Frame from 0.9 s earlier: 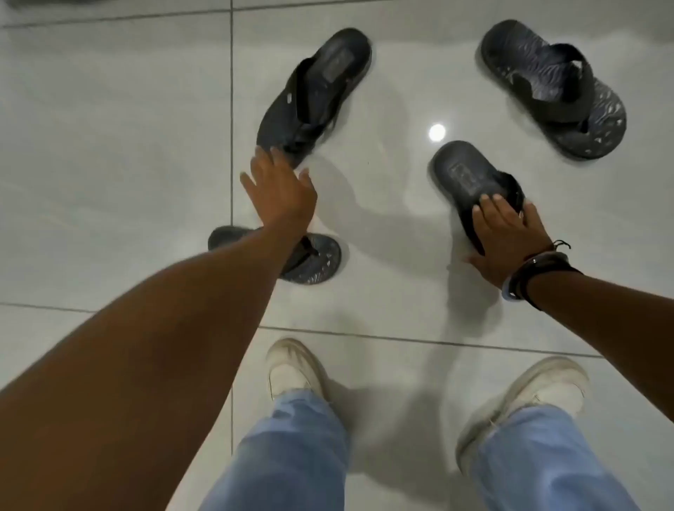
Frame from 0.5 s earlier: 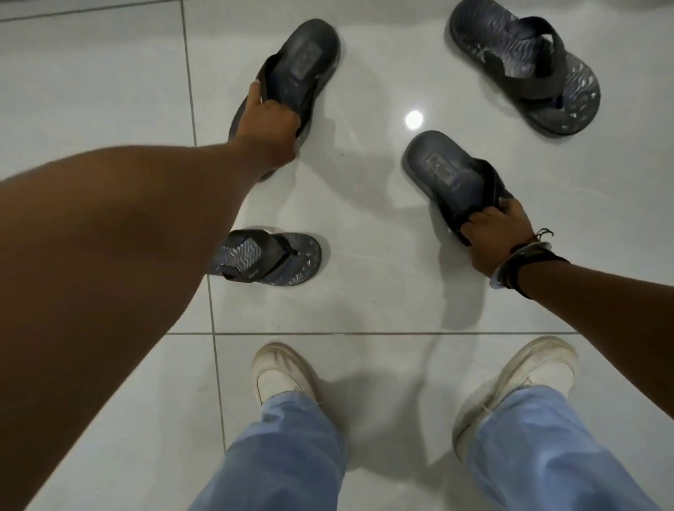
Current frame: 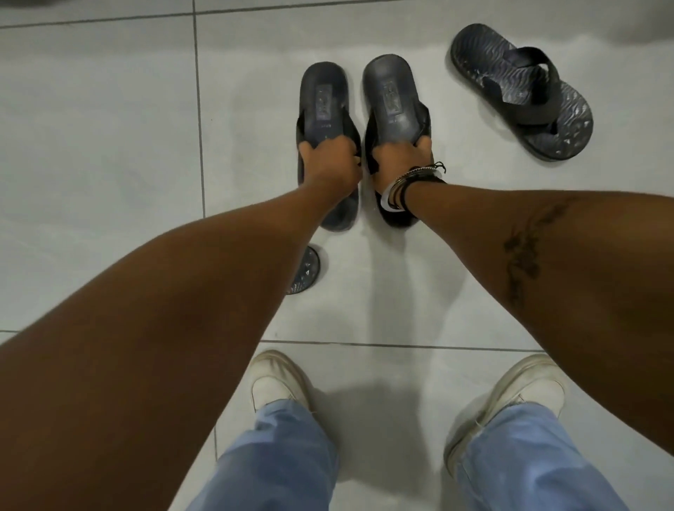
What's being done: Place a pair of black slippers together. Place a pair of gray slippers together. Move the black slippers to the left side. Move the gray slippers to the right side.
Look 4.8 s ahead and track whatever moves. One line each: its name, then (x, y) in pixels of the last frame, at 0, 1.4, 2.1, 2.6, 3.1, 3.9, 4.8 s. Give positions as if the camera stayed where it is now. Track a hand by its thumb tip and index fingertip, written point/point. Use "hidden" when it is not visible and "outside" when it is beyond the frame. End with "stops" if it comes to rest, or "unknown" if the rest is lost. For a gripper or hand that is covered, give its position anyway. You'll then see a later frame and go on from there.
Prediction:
black flip-flop with label: (327, 143) (391, 142) (391, 142) (348, 140) (193, 68) (182, 63) (211, 83)
black flip-flop with label: (396, 139) (448, 134) (448, 134) (416, 142) (253, 82) (249, 83) (263, 81)
gray patterned flip-flop: (300, 270) (554, 204) (562, 208) stops
gray patterned flip-flop: (521, 92) (639, 187) (628, 190) (628, 190) (628, 190) (628, 190) (623, 198)
left hand: (351, 157)/(355, 168) (559, 223)/(554, 234) (468, 115)/(436, 117) (390, 151)/(377, 153) (225, 84)/(208, 75) (240, 60)/(207, 63) (408, 218)/(368, 139)
right hand: (380, 169)/(378, 175) (640, 201)/(622, 194) (557, 191)/(562, 140) (468, 211)/(471, 121) (465, 210)/(468, 117) (481, 188)/(470, 121) (593, 198)/(603, 201)

